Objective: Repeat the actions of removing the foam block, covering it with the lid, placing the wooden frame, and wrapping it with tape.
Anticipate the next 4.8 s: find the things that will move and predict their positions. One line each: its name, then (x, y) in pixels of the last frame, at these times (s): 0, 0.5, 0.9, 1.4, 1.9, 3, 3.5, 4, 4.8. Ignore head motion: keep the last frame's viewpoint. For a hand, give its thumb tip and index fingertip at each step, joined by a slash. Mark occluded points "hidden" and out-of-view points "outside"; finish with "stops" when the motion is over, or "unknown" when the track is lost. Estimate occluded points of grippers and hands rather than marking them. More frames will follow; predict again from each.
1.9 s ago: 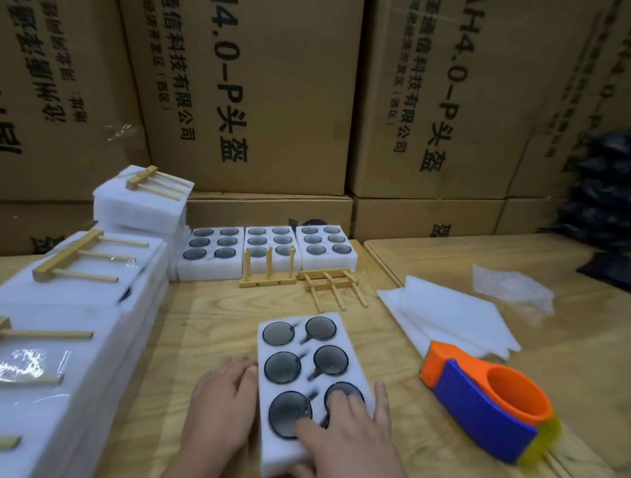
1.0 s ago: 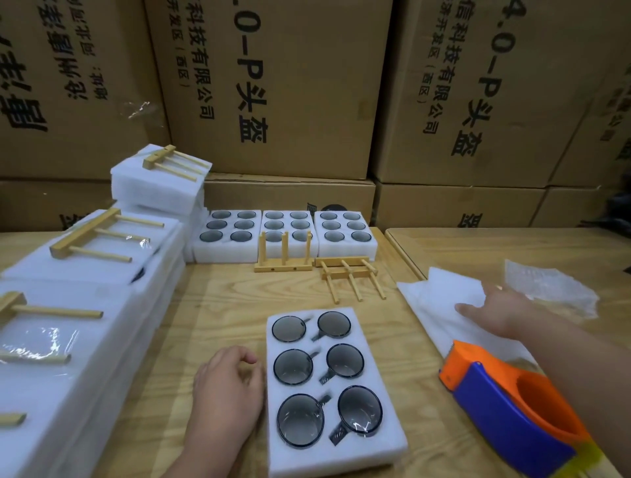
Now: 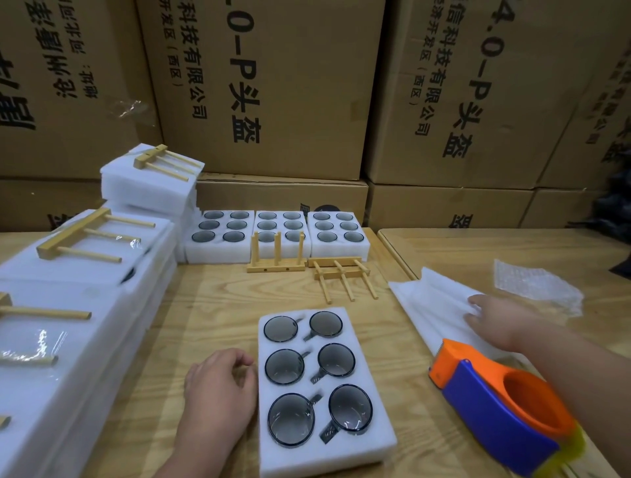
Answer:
white foam lid sheet: (461, 306) (392, 234) (352, 282) (323, 369) (318, 381) (327, 375) stops
wooden frame with three pegs: (342, 274) (342, 274) (342, 274) (342, 274) (342, 274) (342, 274) (338, 273) (362, 277) (334, 333)
left hand: (254, 372)/(255, 370) (256, 370)/(254, 368) (252, 364)/(253, 368) (253, 359)/(259, 319) (244, 358)/(244, 323) (243, 358)/(241, 334) (245, 354)/(242, 330) (245, 355)/(241, 332) (245, 357)/(242, 336)
right hand: (465, 312)/(472, 300) (419, 254)/(407, 260) (375, 266)/(370, 267) (337, 343)/(341, 342) (316, 358)/(324, 306) (340, 276)/(345, 287) (350, 299)/(356, 303) (374, 247)/(380, 262) (363, 289)/(365, 315)

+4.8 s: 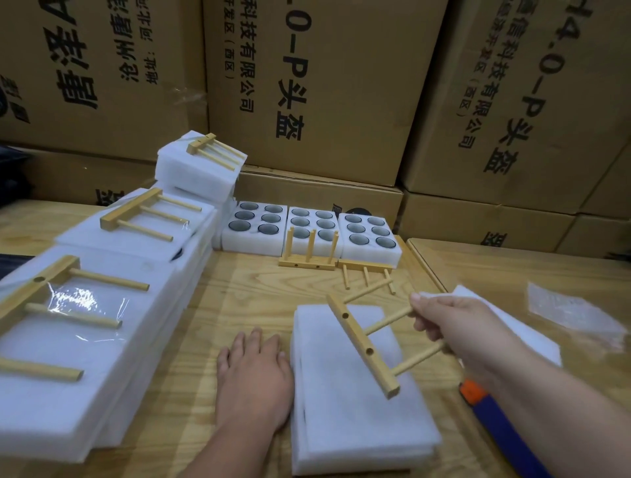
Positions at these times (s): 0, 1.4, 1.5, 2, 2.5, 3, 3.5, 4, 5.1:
white foam block with six glass cups: (360, 465) outside outside outside outside stops
white foam lid sheet: (355, 379) (345, 384) (345, 383) (347, 394) (343, 402) stops
wooden frame with three pegs: (380, 335) (339, 395) stops
orange and blue tape dispenser: (498, 424) (498, 424) (498, 424) (498, 424) (498, 424) (538, 448) (533, 440) (596, 436) outside
left hand: (279, 348)/(276, 327) (289, 377)/(288, 343) (289, 382)/(288, 346) (295, 388)/(282, 345) (254, 376)/(273, 380) (263, 375)/(269, 386) (264, 375)/(268, 390) (269, 388)/(259, 369) outside/(328, 335)
right hand: (408, 295)/(408, 321) (386, 371)/(382, 351) (388, 369)/(383, 351) (385, 379)/(380, 360) (407, 420)/(399, 404) (503, 426)/(537, 413) (502, 432)/(538, 439) (563, 435)/(513, 404) outside/(342, 430)

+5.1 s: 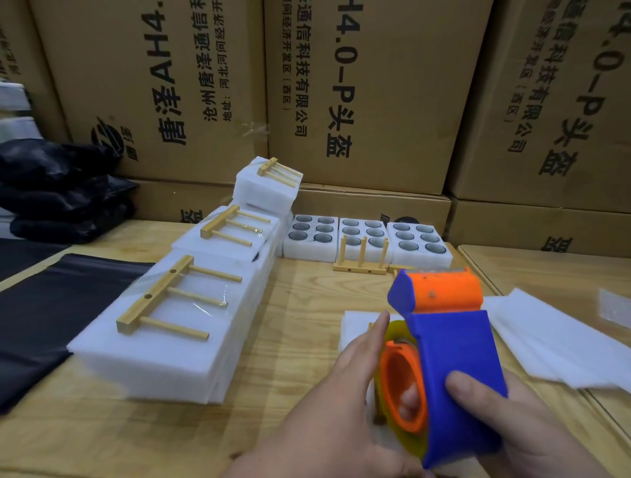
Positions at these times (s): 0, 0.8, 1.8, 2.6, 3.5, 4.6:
orange and blue tape dispenser: (444, 367) (444, 385) (420, 390) (421, 349) (422, 344) (466, 352)
left hand: (427, 461)/(392, 306) (421, 318)/(429, 299) (386, 313)/(385, 311) (375, 292)/(372, 297) (358, 279)/(355, 291) (313, 261)/(315, 271)
right hand: (460, 422)/(406, 379) (434, 447)/(416, 379) (418, 446)/(409, 389) (419, 408)/(432, 371) (435, 337)/(450, 350) (468, 345)/(490, 361)

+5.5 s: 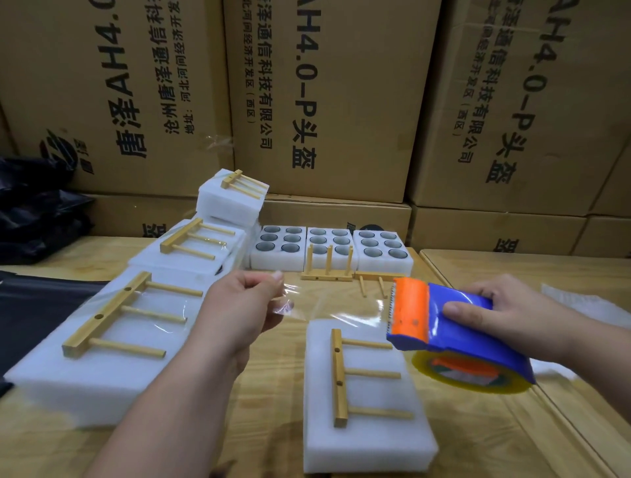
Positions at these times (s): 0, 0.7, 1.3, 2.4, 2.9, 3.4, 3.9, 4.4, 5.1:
orange and blue tape dispenser: (458, 330) (481, 318) (459, 313) (465, 333) (473, 351) (531, 350) (507, 351) (459, 318) (505, 308)
left hand: (278, 272)/(276, 280) (269, 316)/(265, 323) (284, 364)/(285, 365) (379, 345)/(355, 302) (419, 395)/(378, 324) (415, 393)/(379, 324) (414, 392)/(378, 326) (416, 392)/(383, 327) (415, 393)/(377, 330)
right hand: (447, 305)/(457, 327) (455, 300)/(477, 316) (436, 294)/(449, 303) (433, 313)/(462, 325) (439, 325)/(476, 341) (504, 321)/(520, 341) (455, 342)/(499, 337) (410, 347)/(411, 343) (443, 310)/(441, 315)

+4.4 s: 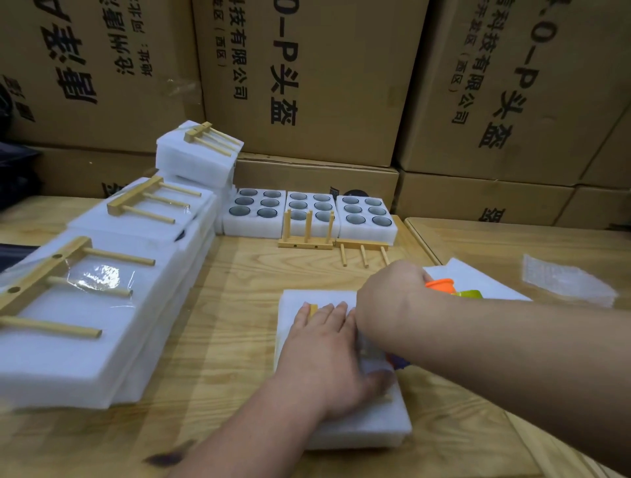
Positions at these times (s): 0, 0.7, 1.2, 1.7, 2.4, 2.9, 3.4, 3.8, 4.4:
orange and blue tape dispenser: (442, 291) (500, 287) (477, 309) (539, 347) (561, 394) (532, 403) (528, 395) (485, 385) (466, 339)
left hand: (392, 368)/(361, 299) (390, 369)/(354, 302) (394, 363)/(383, 324) (424, 381)/(376, 374) (430, 306)/(430, 306) (433, 317)/(435, 327) (413, 279)/(413, 299) (411, 261)/(412, 276) (452, 449)/(439, 392)
right hand: (389, 320)/(390, 316) (425, 282)/(423, 287) (507, 270)/(512, 311) (579, 329)/(531, 333) (525, 369)/(528, 366) (488, 381)/(506, 363) (452, 393)/(453, 343) (440, 380)/(448, 362) (467, 337)/(437, 366)

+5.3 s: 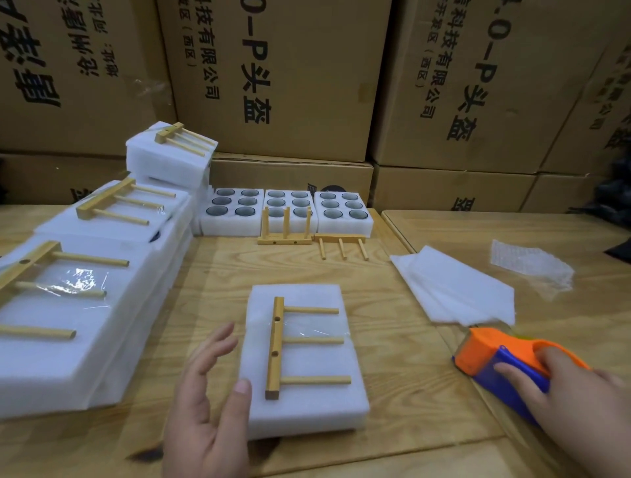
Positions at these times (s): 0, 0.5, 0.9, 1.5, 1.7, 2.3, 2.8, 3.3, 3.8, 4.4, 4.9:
white foam block with six glass cups: (308, 424) (308, 424) (295, 429) (190, 294) (146, 184) (90, 194) (104, 207) (104, 214) stops
white foam lid sheet: (304, 350) (304, 350) (302, 352) (235, 229) (169, 135) (104, 158) (117, 167) (122, 174) stops
wooden frame with three pegs: (291, 341) (291, 341) (293, 342) (226, 218) (161, 126) (95, 147) (109, 159) stops
orange and blue tape dispenser: (513, 370) (531, 386) (531, 386) (531, 386) (531, 386) (531, 386) (531, 386) (531, 386) (531, 386) (531, 386) hidden
left hand: (242, 382)/(240, 340) (249, 368)/(243, 336) (261, 367)/(259, 365) (171, 257)/(176, 247) (95, 151)/(107, 162) (39, 151)/(35, 160) (52, 170)/(57, 182) (48, 173)/(58, 189) (36, 100)/(22, 80) (305, 323)/(289, 292) (303, 318)/(290, 284)
right hand: (501, 361)/(541, 370) (436, 338)/(438, 333) (344, 360)/(333, 336) (308, 345)/(317, 315) (313, 322)/(320, 298) (310, 335)/(315, 304) (310, 340)/(316, 306) (312, 342)/(317, 306) (316, 349)/(323, 311) (323, 359)/(329, 336) (333, 238)/(341, 212)

